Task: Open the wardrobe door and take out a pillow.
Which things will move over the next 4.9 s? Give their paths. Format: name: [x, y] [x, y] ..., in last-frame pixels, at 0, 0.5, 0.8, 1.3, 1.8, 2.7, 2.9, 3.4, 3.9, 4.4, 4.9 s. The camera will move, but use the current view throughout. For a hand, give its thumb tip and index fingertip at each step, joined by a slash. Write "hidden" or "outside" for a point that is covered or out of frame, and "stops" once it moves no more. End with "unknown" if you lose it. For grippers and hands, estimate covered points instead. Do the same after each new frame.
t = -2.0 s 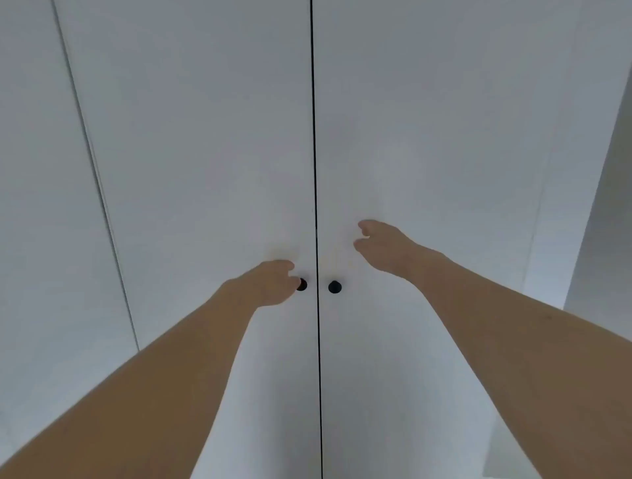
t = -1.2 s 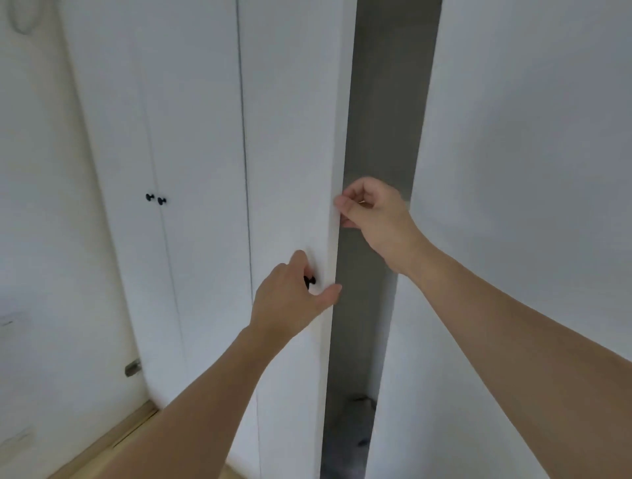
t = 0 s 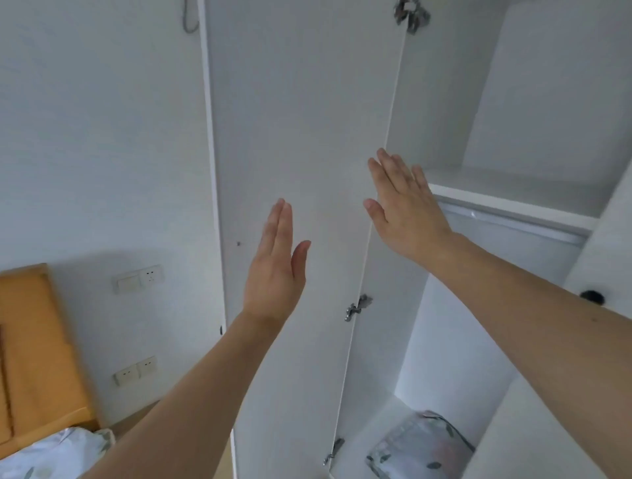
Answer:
white wardrobe door with black knob: [578, 375] [578, 375] [578, 375] outside outside outside outside hidden hidden outside outside
left hand: [303, 239]/[282, 203] [512, 285]/[506, 259] [547, 294]/[554, 292] [550, 295]/[543, 309] [567, 343]/[568, 348] outside unknown
right hand: [370, 198]/[375, 159] [574, 211]/[587, 167] [575, 210]/[595, 174] [594, 211]/[605, 195] [619, 233]/outside unknown

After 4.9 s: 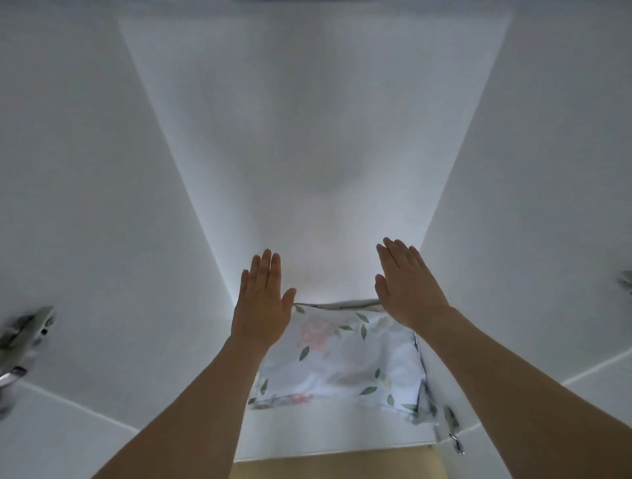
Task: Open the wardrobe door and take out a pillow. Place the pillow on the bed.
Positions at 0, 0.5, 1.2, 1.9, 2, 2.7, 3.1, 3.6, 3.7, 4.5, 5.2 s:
white wardrobe door with black knob: [44, 439] [44, 439] [44, 439] [44, 439] [44, 439] [44, 439] [44, 439] [44, 439] [44, 439] outside outside
floral pillow: [338, 358] [338, 358] [342, 354] [317, 359] [310, 361] [243, 336] [225, 380] outside outside outside outside
left hand: [291, 286]/[272, 253] [305, 382]/[300, 359] [314, 378]/[317, 354] [296, 348]/[295, 349] [286, 341]/[284, 346] [129, 288]/[133, 305] [82, 345]/[101, 350] unknown
right hand: [379, 273]/[381, 240] [346, 369]/[346, 348] [340, 374]/[340, 352] [330, 341]/[331, 341] [325, 336]/[327, 335] [229, 338]/[231, 242] [233, 318]/[242, 297] outside/[168, 457] outside outside outside/[494, 446]

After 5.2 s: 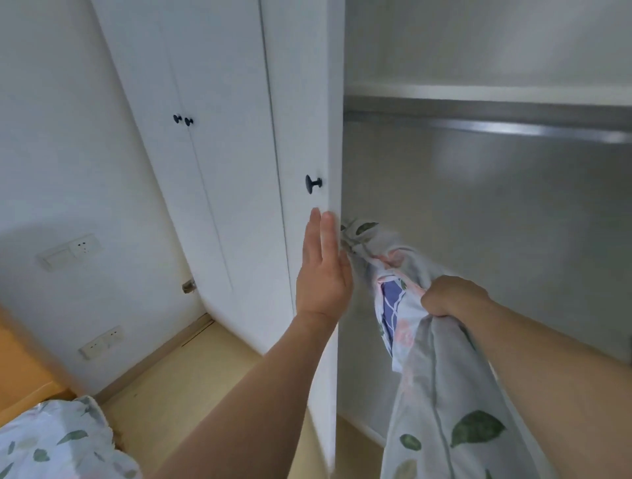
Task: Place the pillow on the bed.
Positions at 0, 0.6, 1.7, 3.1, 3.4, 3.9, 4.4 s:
white wardrobe door with black knob: [306, 178] [340, 160] [343, 147] hidden hidden hidden [340, 147]
floral pillow: [430, 356] [474, 378] [489, 365] outside hidden outside outside
left hand: [340, 246]/[325, 207] [416, 236]/[392, 180] [433, 214]/[417, 168] outside unknown
right hand: [435, 299]/[436, 296] [482, 318]/[486, 318] [509, 321]/[512, 325] unknown

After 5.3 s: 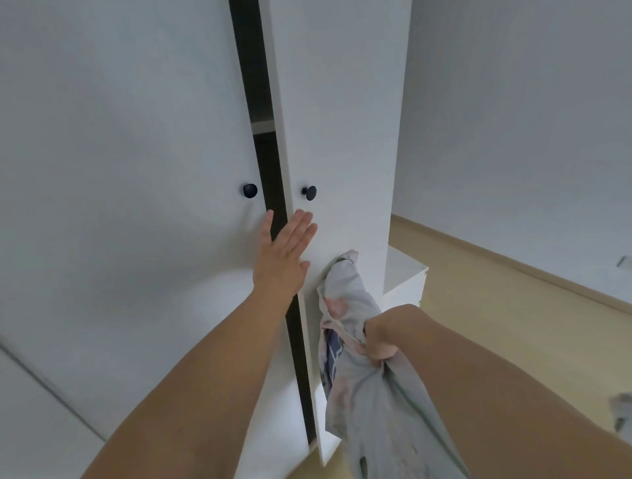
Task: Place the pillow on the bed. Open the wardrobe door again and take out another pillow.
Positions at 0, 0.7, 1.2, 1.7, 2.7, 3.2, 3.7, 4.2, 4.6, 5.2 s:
white wardrobe door with black knob: [341, 178] [327, 179] [338, 181] [338, 181] hidden hidden hidden hidden hidden hidden
floral pillow: [375, 390] [370, 355] [397, 358] [348, 396] hidden hidden hidden hidden hidden hidden
left hand: [311, 255]/[314, 217] [293, 246]/[287, 208] [315, 330]/[331, 278] [258, 413]/[248, 417] unknown
right hand: [369, 362]/[377, 340] [368, 327]/[371, 320] [386, 334]/[384, 329] [320, 367]/[297, 362] unknown

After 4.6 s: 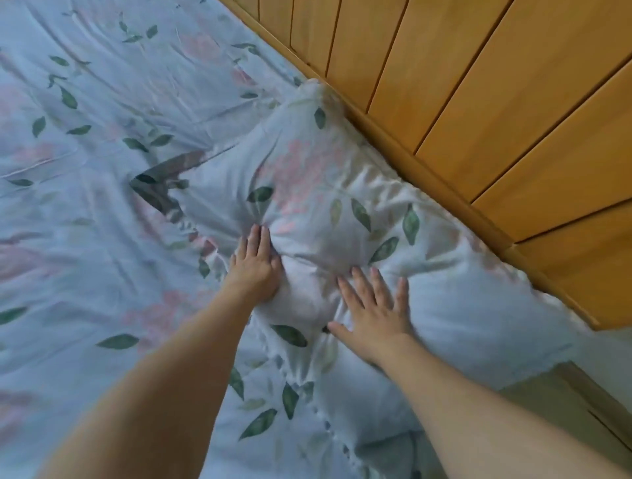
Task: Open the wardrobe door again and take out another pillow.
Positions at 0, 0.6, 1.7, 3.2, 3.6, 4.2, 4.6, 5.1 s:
floral pillow: [346, 267] [432, 268] hidden hidden hidden hidden hidden hidden
left hand: [273, 254]/[263, 229] outside/[583, 78] unknown
right hand: [328, 318]/[343, 273] outside unknown

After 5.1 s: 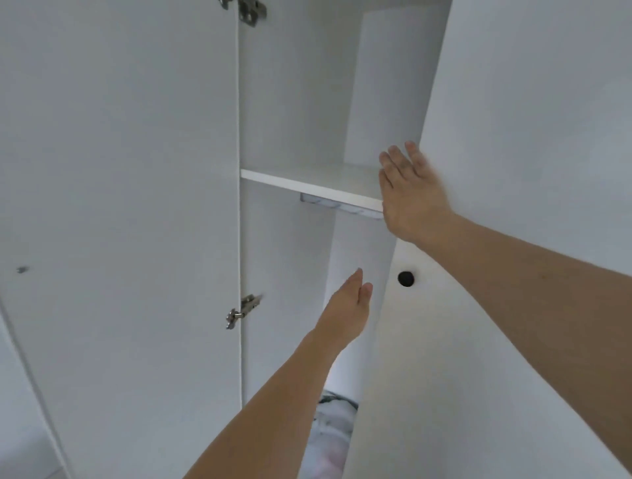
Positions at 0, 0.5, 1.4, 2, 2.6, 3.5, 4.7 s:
white wardrobe door with black knob: [513, 257] [543, 263] [483, 335] outside outside outside outside
left hand: [371, 284]/[366, 271] [386, 289]/[382, 307] [369, 339]/[373, 350] outside unknown
right hand: [385, 195]/[382, 162] [397, 204]/[397, 182] [395, 232]/[409, 223] unknown

